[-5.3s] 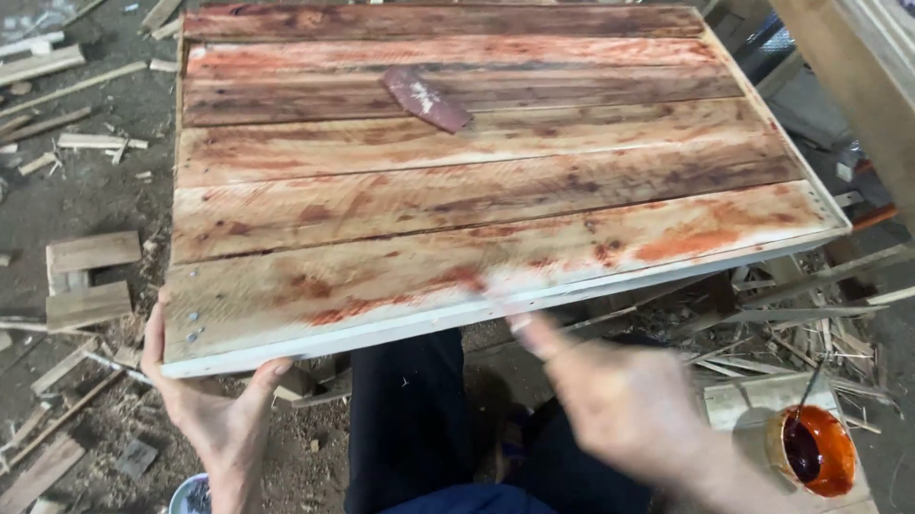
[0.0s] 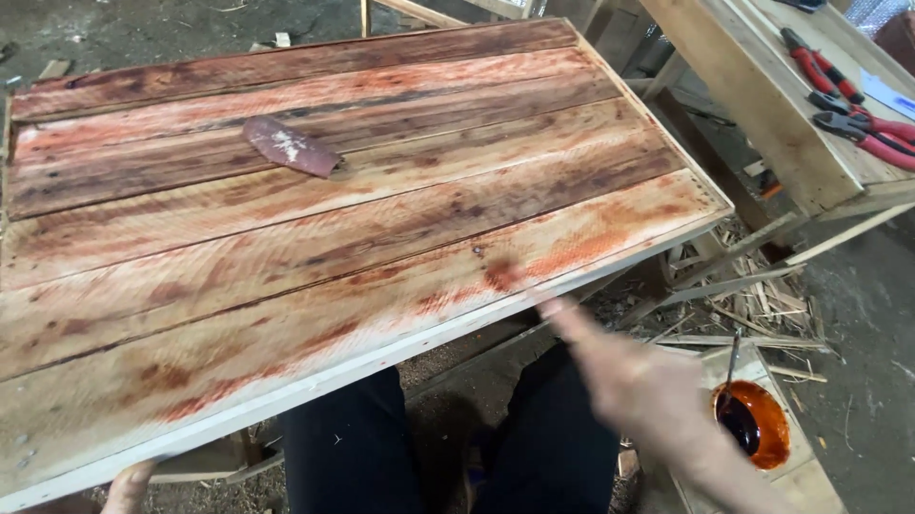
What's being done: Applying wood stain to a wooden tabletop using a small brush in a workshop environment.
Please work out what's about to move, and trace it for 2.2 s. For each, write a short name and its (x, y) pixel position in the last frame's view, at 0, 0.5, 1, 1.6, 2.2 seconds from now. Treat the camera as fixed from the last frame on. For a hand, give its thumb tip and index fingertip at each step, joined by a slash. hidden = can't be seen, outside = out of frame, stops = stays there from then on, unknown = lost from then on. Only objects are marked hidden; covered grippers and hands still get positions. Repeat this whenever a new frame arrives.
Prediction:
stain-covered toothbrush: (532, 290) (286, 397) (335, 376) (302, 395) (185, 441)
right hand: (600, 338)/(559, 297) (388, 458)/(323, 405) (417, 439)/(358, 387) (381, 447)/(307, 403) (313, 490)/(233, 439)

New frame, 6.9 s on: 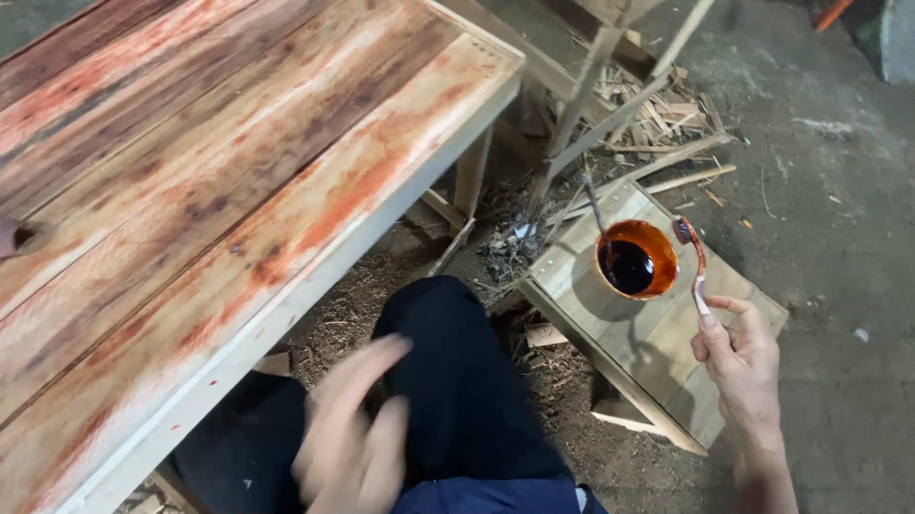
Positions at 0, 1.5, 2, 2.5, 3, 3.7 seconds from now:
stain-covered toothbrush: (699, 274) (706, 300) (668, 302) (671, 299) (686, 298) (715, 281)
left hand: (396, 403)/(399, 353) (647, 244)/(653, 237) (571, 190)/(582, 199) (567, 184)/(578, 195) (563, 183)/(573, 197) (583, 201)/(588, 218)
right hand: (705, 315)/(705, 301) (706, 342)/(710, 322) (680, 342)/(683, 321) (685, 341)/(687, 319) (699, 343)/(693, 320) (724, 329)/(723, 309)

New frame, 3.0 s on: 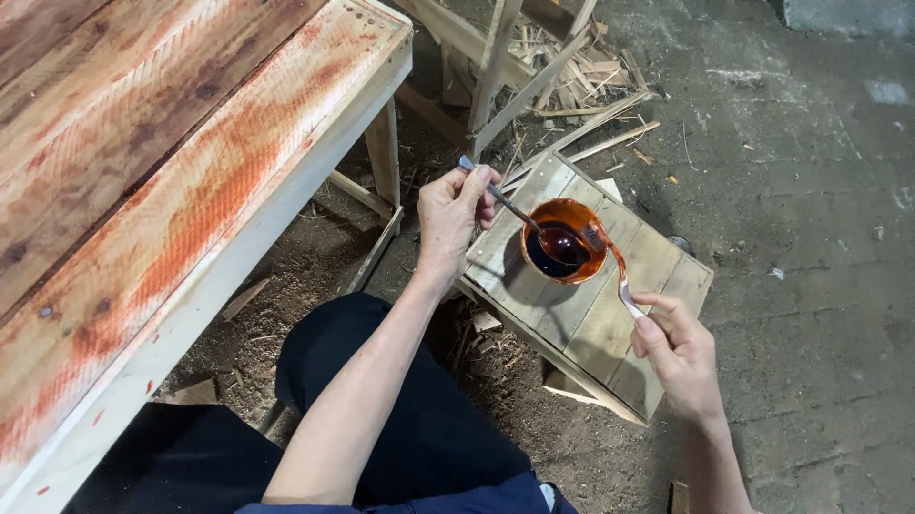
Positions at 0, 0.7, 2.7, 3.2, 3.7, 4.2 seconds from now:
stain-covered toothbrush: (623, 277) (650, 256) (397, 119) (392, 101) (211, 325) (123, 469)
metal spoon: (516, 211) (528, 216) (493, 220) stops
left hand: (487, 168)/(500, 182) (511, 185)/(519, 202) unknown
right hand: (639, 322)/(632, 300) (662, 305)/(660, 284) (453, 151)/(434, 125) (437, 160)/(418, 132) (270, 335)/(248, 315) (216, 440)/(161, 435)

